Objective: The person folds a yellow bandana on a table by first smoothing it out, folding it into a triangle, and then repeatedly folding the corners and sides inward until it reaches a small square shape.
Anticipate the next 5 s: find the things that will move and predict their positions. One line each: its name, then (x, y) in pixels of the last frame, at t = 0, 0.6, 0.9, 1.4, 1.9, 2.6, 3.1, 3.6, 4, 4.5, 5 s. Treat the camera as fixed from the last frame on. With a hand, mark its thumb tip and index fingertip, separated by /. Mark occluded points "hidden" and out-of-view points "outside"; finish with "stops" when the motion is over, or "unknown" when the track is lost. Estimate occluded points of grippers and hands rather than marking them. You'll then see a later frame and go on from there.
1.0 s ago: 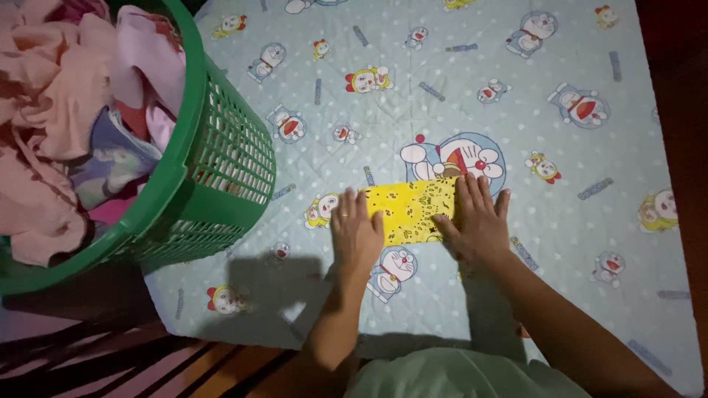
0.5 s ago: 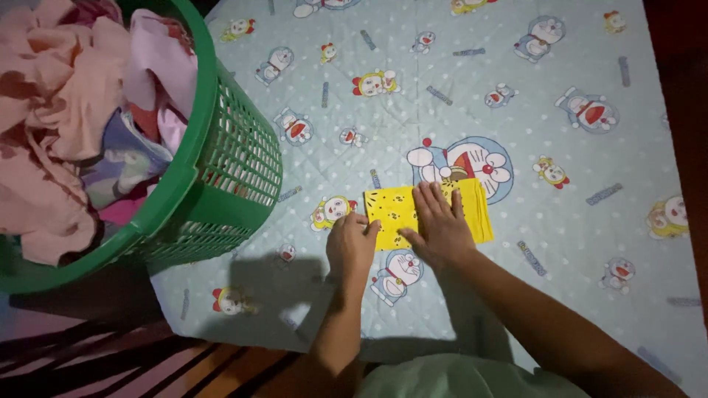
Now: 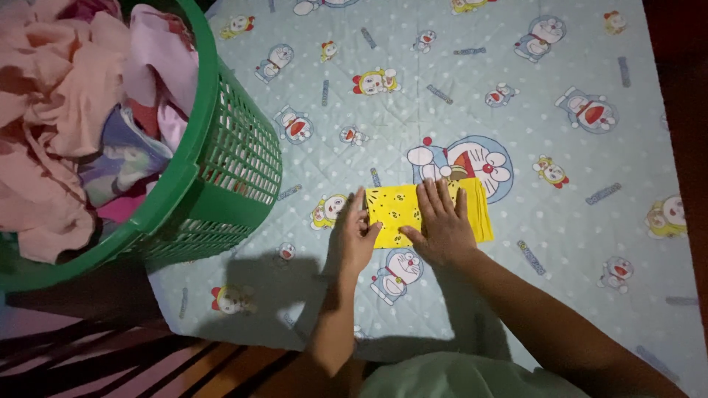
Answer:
yellow patterned bandana: (425, 214) (433, 215) (447, 212) (454, 205) (452, 204) (452, 210) (452, 210) (452, 210) (452, 210) (452, 210) (457, 216)
left hand: (380, 225)/(362, 191) (393, 228)/(385, 197) (417, 221)/(408, 188) (475, 222)/(466, 184) (495, 213)/(484, 180) (453, 213)/(455, 189) (459, 214)/(443, 178) (448, 254)/(431, 214) (437, 258)/(435, 254) (435, 257)/(432, 253) (434, 235)/(419, 229)
right hand: (403, 227)/(424, 185) (421, 273)/(433, 229) (436, 277)/(437, 245) (503, 230)/(510, 203) (505, 226)/(510, 200) (461, 226)/(460, 184) (464, 217)/(483, 183) (500, 241)/(503, 237) (499, 250)/(504, 248) (496, 252)/(500, 251) (485, 254)/(498, 242)

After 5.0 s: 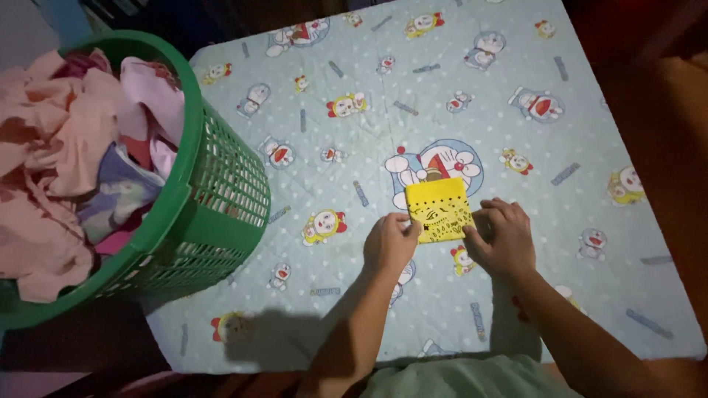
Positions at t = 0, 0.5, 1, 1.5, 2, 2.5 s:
yellow patterned bandana: (439, 210) (439, 213) (477, 173) (538, 121) (529, 95) (531, 97)
left hand: (417, 223)/(404, 220) (435, 217)/(435, 211) (474, 169)/(465, 163) (535, 130)/(527, 100) (540, 97)/(527, 67) (527, 99)/(516, 90)
right hand: (466, 232)/(476, 220) (470, 227)/(479, 209) (513, 169)/(497, 170) (569, 110)/(565, 105) (561, 95)/(572, 79) (565, 98)/(577, 90)

